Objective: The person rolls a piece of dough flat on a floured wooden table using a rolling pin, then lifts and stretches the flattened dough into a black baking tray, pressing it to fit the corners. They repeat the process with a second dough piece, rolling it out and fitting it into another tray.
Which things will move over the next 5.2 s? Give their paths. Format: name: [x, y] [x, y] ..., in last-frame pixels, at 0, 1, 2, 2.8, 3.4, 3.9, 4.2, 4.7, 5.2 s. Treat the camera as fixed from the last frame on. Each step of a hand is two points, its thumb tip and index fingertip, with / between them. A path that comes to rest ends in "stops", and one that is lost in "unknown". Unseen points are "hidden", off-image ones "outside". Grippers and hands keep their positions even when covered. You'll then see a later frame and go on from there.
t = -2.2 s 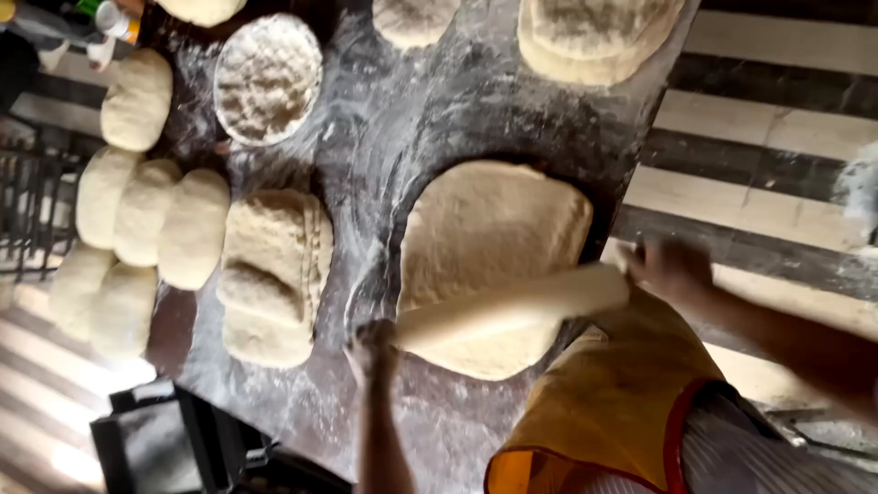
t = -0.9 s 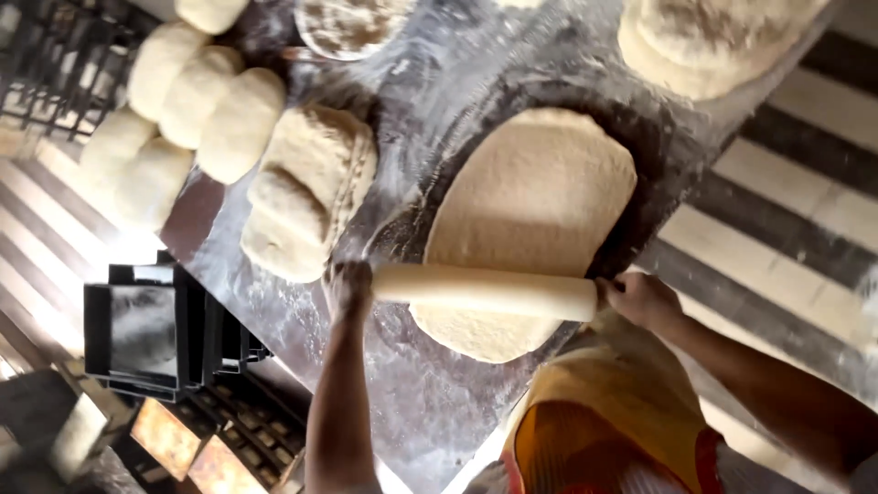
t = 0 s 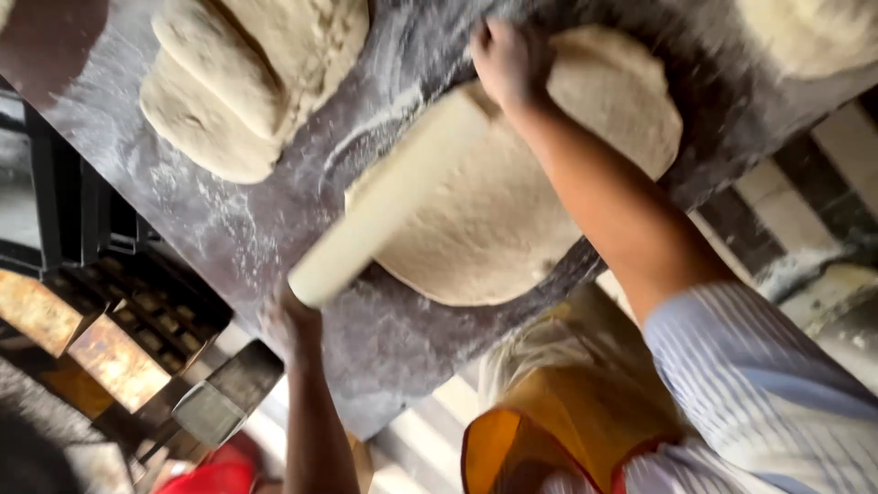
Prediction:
white rolling pin: [391, 196] [564, 207] [633, 174] [586, 157] [537, 248] [385, 216] [483, 293] [507, 239] [482, 207]
left hand: [305, 299]/[288, 284] [453, 298]/[452, 289] [542, 298]/[539, 294] [511, 290]/[499, 278] [466, 369]/[460, 359] [329, 331]/[326, 328] [406, 390]/[403, 386] [419, 347]/[420, 340] [386, 306]/[383, 307]
right hand: [477, 27]/[491, 48] [664, 77]/[686, 84] [703, 25]/[718, 26] [644, 13]/[683, 19] [587, 122]/[603, 124] [426, 80]/[438, 66] [552, 167]/[572, 166] [577, 98]/[602, 104] [555, 67]/[575, 66]

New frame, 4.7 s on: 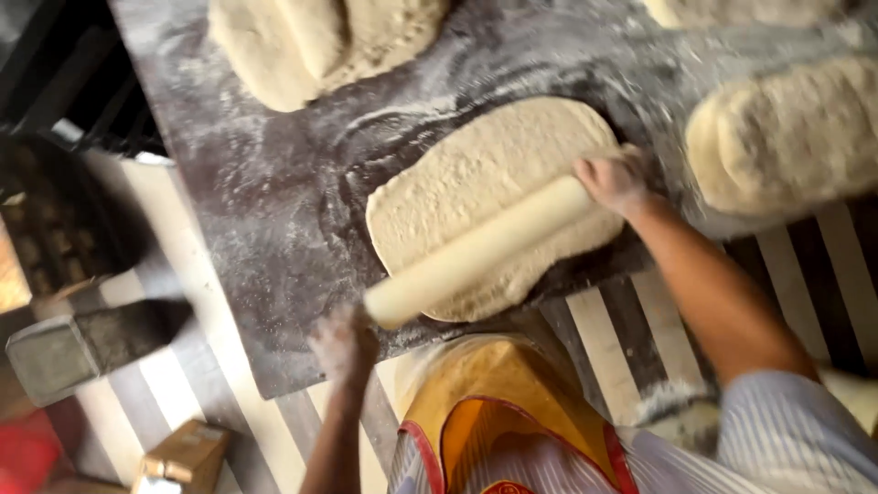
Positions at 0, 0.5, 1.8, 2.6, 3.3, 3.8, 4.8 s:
white rolling pin: [480, 250] [470, 214] [494, 92] [459, 276] [649, 109] [478, 215] [424, 237]
left hand: [357, 320]/[360, 314] [345, 267]/[339, 268] [349, 129]/[340, 113] [333, 207]/[341, 197] outside [358, 118]/[359, 104] [289, 311]/[289, 312]
right hand: [579, 160]/[592, 175] [571, 130]/[583, 138] [625, 38]/[625, 48] [570, 308]/[571, 331] [765, 185]/[745, 192] [583, 273]/[579, 290] [561, 110]/[562, 130]

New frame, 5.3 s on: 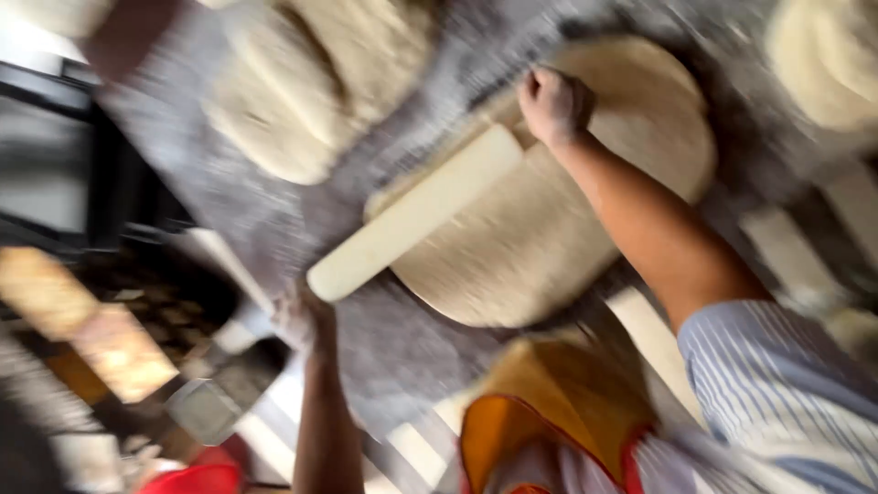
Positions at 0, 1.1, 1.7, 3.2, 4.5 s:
white rolling pin: [414, 213] [502, 260] [514, 184] [538, 265] [416, 268]
left hand: [304, 275]/[301, 273] [380, 315]/[375, 309] [393, 270]/[393, 264] [433, 368]/[430, 360] [398, 382]/[384, 385]
right hand: [526, 62]/[535, 82] [636, 163]/[640, 166] [626, 77]/[638, 84] [613, 161]/[635, 164] [637, 131]/[674, 106]

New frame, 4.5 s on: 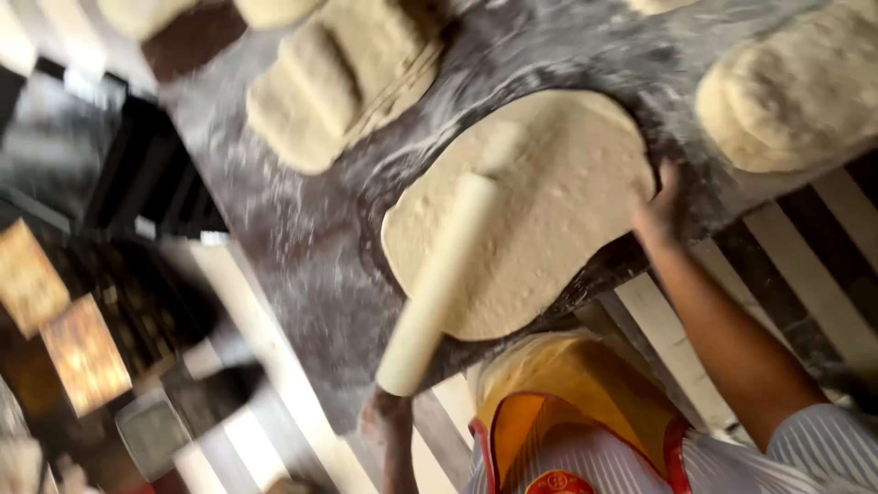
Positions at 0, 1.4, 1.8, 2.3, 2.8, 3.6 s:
white rolling pin: [439, 283] [384, 184] stops
flattened dough sheet: [519, 209] [509, 226] [524, 222] [558, 219] [556, 226] [470, 246]
left hand: [408, 393]/[394, 395] [505, 153]/[490, 130] [516, 127]/[518, 116] [631, 114]/[625, 87] [564, 135]/[575, 113] [489, 380]/[477, 365]
right hand: [634, 179]/[664, 163] [620, 214]/[615, 207] [670, 209]/[672, 201] [675, 173]/[690, 171] [656, 216]/[661, 201] [565, 271]/[548, 268]

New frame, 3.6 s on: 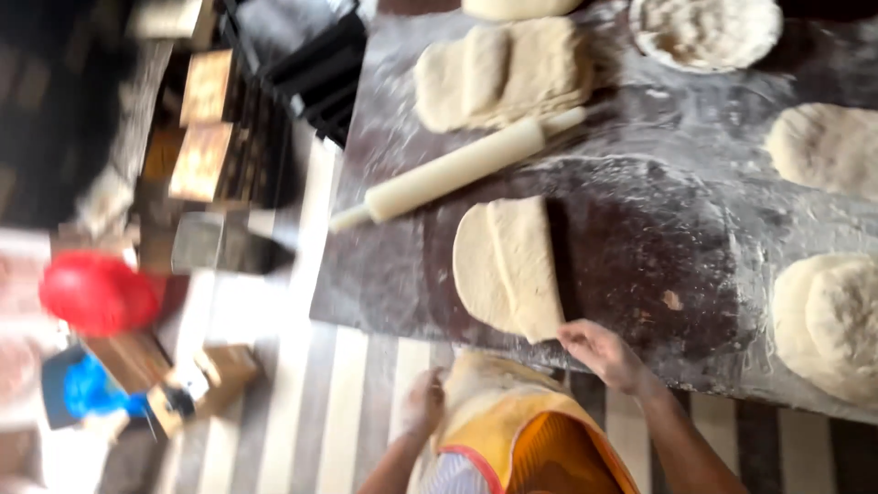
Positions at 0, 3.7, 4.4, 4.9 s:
flattened dough sheet: [510, 268] [540, 267] stops
black baking tray: [281, 25] hidden [278, 450] [432, 453]

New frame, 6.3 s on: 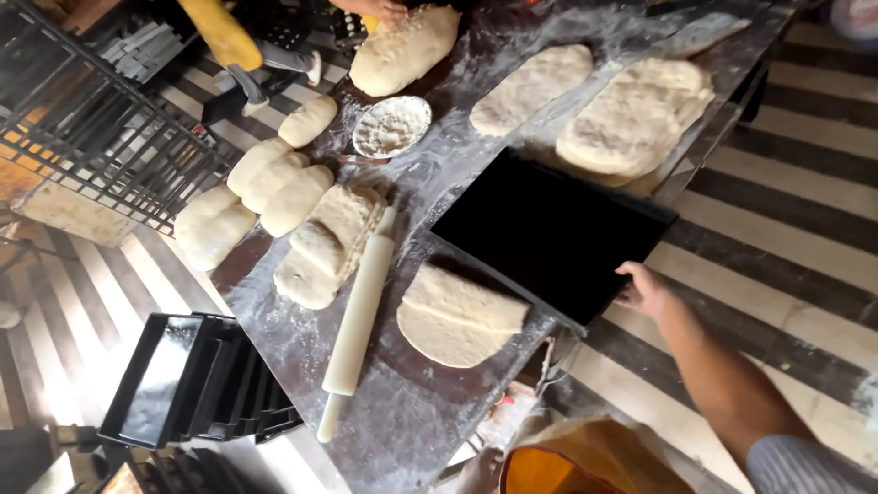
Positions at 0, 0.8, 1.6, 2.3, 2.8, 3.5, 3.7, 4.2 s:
flattened dough sheet: [458, 317] [438, 316] [448, 309] [583, 257] [603, 267] [602, 283] [602, 283] [588, 294]
black baking tray: [551, 236] [542, 232] [542, 232] [542, 232] [542, 232] [545, 257] [539, 249] [530, 266]
left hand: [507, 463]/[500, 452] [421, 309]/[403, 299] [414, 342]/[416, 318] [574, 286]/[560, 288] [603, 298]/[574, 296] [594, 340]/[575, 339] [570, 330]/[552, 320] [607, 313]/[589, 311]
right hand: [617, 271]/[611, 273] [490, 332]/[505, 310] [484, 292]/[486, 280] [618, 243]/[614, 216] [634, 248]/[621, 230] [664, 241]/[659, 232] [654, 245]/[646, 234] [638, 294]/[623, 282]

